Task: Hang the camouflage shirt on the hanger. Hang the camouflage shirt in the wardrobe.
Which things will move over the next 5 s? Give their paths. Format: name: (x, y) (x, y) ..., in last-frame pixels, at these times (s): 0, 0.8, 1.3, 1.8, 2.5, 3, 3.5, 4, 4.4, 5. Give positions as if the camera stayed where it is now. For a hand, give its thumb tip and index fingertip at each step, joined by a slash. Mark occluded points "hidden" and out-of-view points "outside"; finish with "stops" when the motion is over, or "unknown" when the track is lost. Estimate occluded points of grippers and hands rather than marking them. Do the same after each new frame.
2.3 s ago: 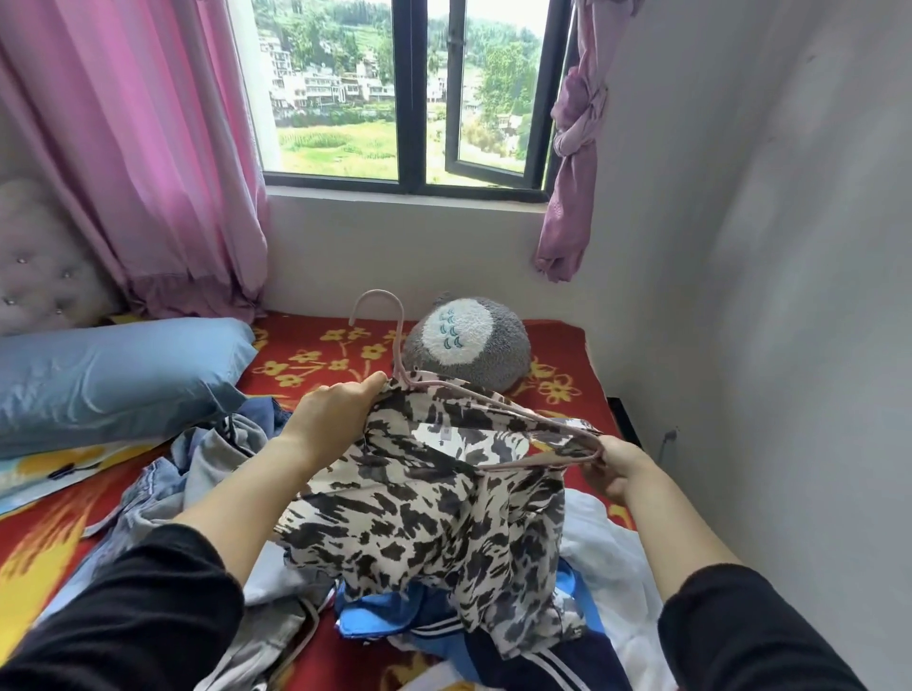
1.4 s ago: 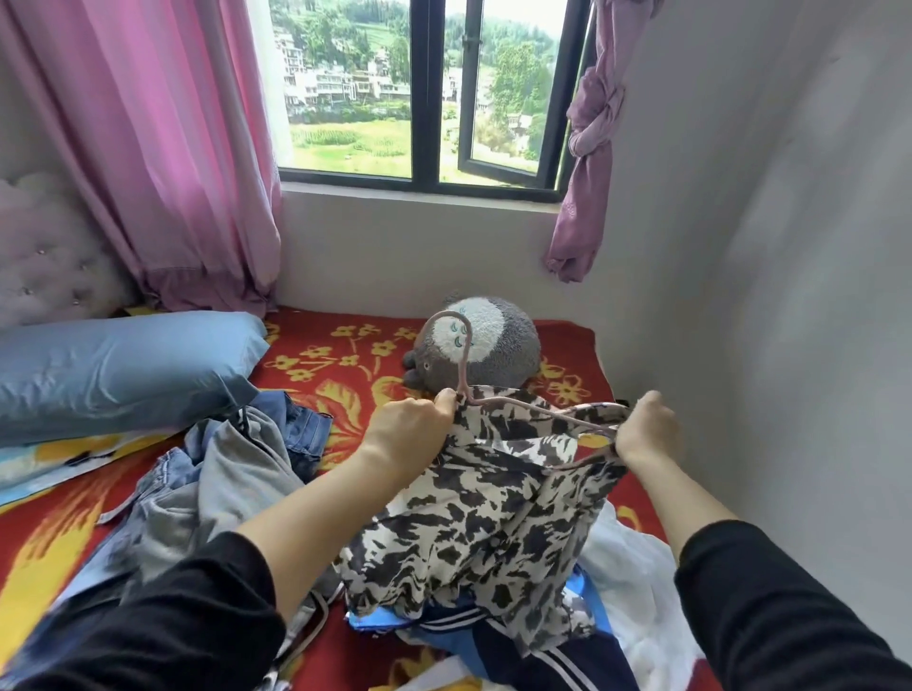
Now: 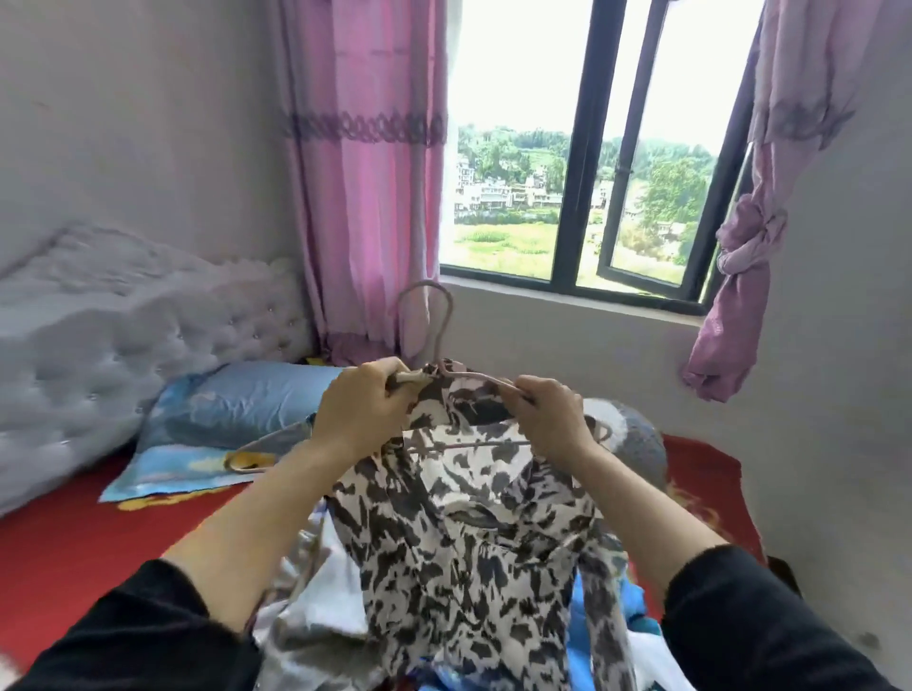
camouflage shirt: (470, 541) outside hidden hidden hidden hidden hidden hidden hidden hidden
pink hanger: (439, 385) outside hidden hidden hidden hidden hidden hidden hidden hidden
left hand: (427, 373)/(408, 392) outside unknown
right hand: (503, 384)/(514, 413) outside unknown

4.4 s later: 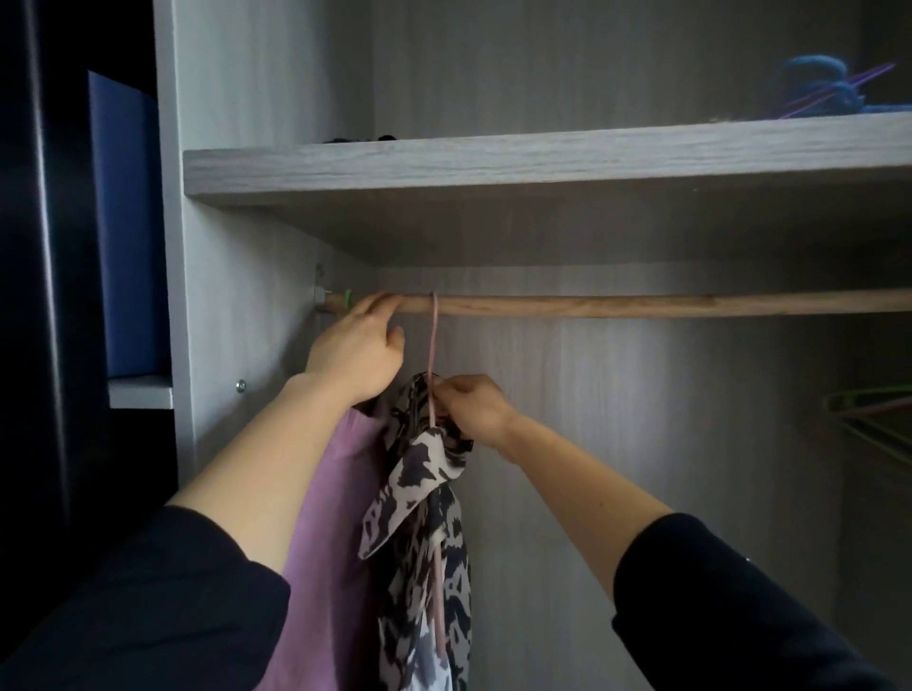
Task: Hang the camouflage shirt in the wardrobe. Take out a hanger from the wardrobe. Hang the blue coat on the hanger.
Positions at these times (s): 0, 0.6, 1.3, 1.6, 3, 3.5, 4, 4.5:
camouflage shirt: (425, 549) (413, 489) (413, 489) (413, 489) hidden hidden hidden hidden
left hand: (396, 324)/(396, 290) (703, 341)/(698, 283) (743, 348)/(737, 284) (743, 353)/(740, 285) unknown
right hand: (434, 380)/(430, 406) (836, 427)/(823, 400) outside outside unknown

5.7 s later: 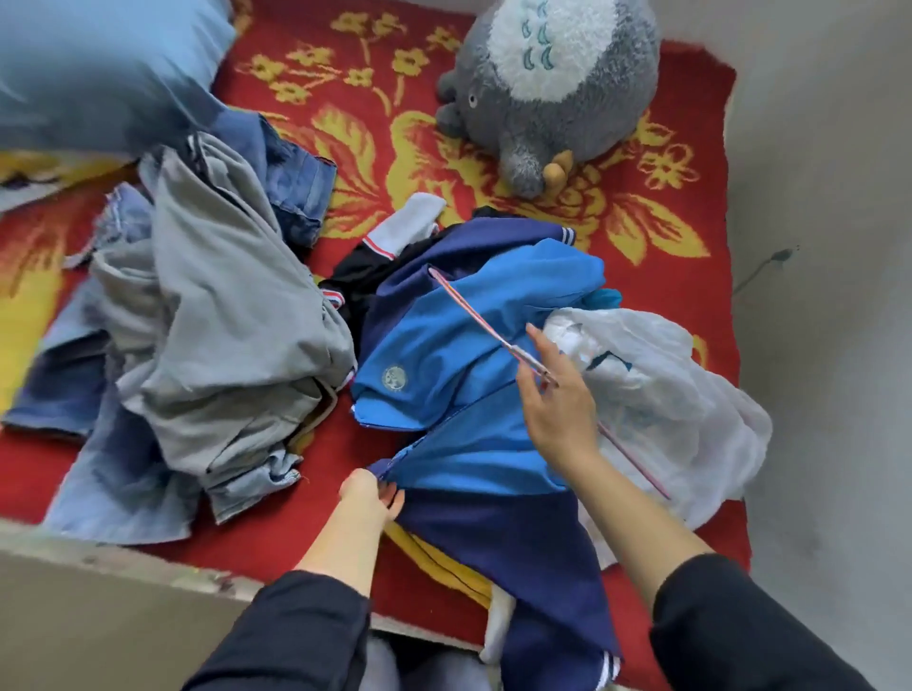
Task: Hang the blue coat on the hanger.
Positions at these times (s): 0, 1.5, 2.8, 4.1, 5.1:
pink hanger: (534, 368) (509, 238) (780, 167) (572, 234) (358, 198)
blue coat: (470, 413) (399, 363) (454, 347) (415, 376) (403, 354)
left hand: (374, 475)/(388, 463) (211, 277)/(244, 284) (321, 39)/(323, 97) (402, 164)/(452, 110) (175, 141)/(217, 169)
right hand: (521, 369)/(526, 328) (508, 244)/(508, 291) (812, 49)/(788, 54) (576, 96)/(560, 151) (581, 270)/(589, 269)

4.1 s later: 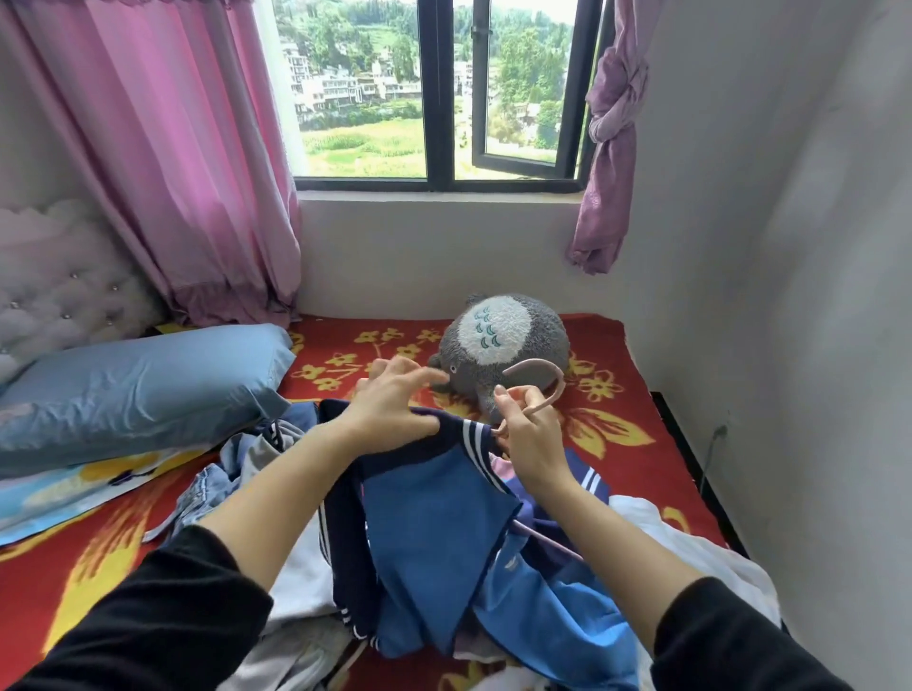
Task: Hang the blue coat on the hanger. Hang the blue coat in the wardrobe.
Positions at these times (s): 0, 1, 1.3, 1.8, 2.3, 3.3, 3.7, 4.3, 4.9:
pink hanger: (510, 435) (411, 437) (422, 434) (458, 400) (345, 409) hidden hidden hidden hidden
blue coat: (449, 541) (437, 536) (456, 538) (479, 531) (417, 537) hidden hidden hidden hidden
left hand: (436, 419)/(451, 396) (335, 426)/(346, 435) (345, 422)/(362, 426) (389, 425)/(392, 437) (261, 479)/(261, 501) unknown
right hand: (496, 386)/(497, 404) (532, 455)/(534, 453) (606, 455)/(601, 442) (539, 418)/(539, 434) (457, 401)/(454, 383) unknown

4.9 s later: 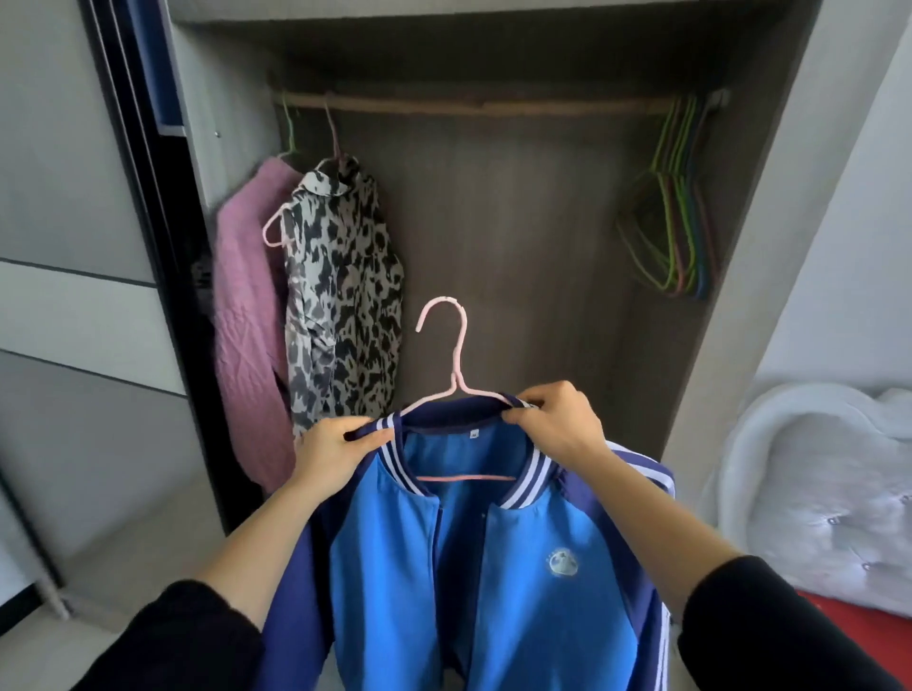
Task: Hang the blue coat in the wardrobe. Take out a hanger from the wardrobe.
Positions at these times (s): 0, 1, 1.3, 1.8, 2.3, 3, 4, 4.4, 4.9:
pink hanger: (459, 399) (451, 195) (431, 136) (383, 162) (380, 160) (380, 160) (380, 160) (380, 160) hidden
blue coat: (470, 570) (451, 322) (431, 268) (384, 261) (384, 208) (384, 208) (384, 208) (384, 208) hidden
green hanger: (653, 199) (653, 199) (653, 199) (653, 199) (653, 199) (653, 189) (603, 193) (602, 297) (653, 622)
left hand: (391, 431)/(387, 444) (427, 216)/(434, 189) (394, 150)/(393, 114) (349, 124)/(362, 86) (364, 117)/(368, 84) (501, 148)/(505, 91) (507, 158)/(509, 93) (514, 178)/(513, 111) (592, 483)/(611, 492)
right hand: (510, 413)/(524, 426) (462, 210)/(461, 215) (434, 149)/(442, 149) (386, 185)/(377, 185) (388, 166)/(394, 193) (607, 172)/(620, 159) (581, 141)/(583, 166) (572, 240)/(569, 258) (611, 523)/(603, 551)

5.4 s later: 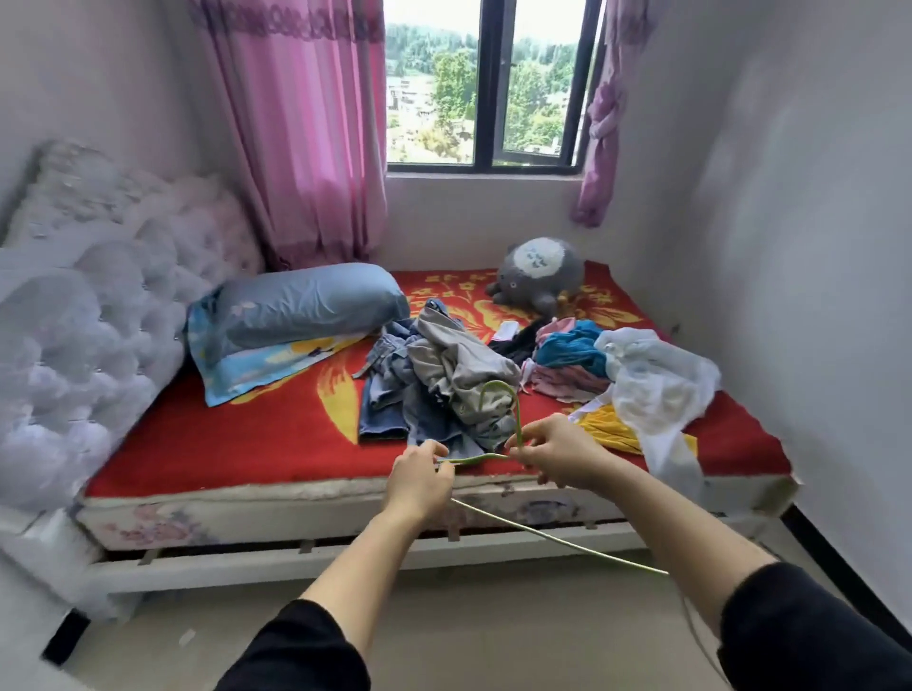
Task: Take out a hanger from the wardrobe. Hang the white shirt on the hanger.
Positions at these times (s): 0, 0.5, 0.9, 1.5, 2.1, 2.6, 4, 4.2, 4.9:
green hanger: (520, 477) (629, 402) (648, 362) (691, 353) (676, 358) (680, 325) (704, 210) (702, 206) (698, 212)
white shirt: (658, 388) (658, 388) (658, 388) (658, 388) (658, 377) (674, 336) (653, 218) (643, 234) (634, 247)
left hand: (442, 460)/(445, 453) (562, 385)/(561, 385) (589, 353)/(588, 355) (625, 353)/(621, 356) (635, 352)/(637, 354) (647, 303)/(650, 306) (626, 138)/(637, 130) (609, 172)/(614, 176) (586, 196)/(585, 198)
right hand: (511, 452)/(513, 463) (623, 383)/(621, 382) (647, 350)/(646, 350) (685, 341)/(679, 340) (679, 362)/(676, 356) (675, 322)/(667, 319) (694, 182)/(690, 194) (690, 187)/(690, 194) (687, 195)/(687, 200)

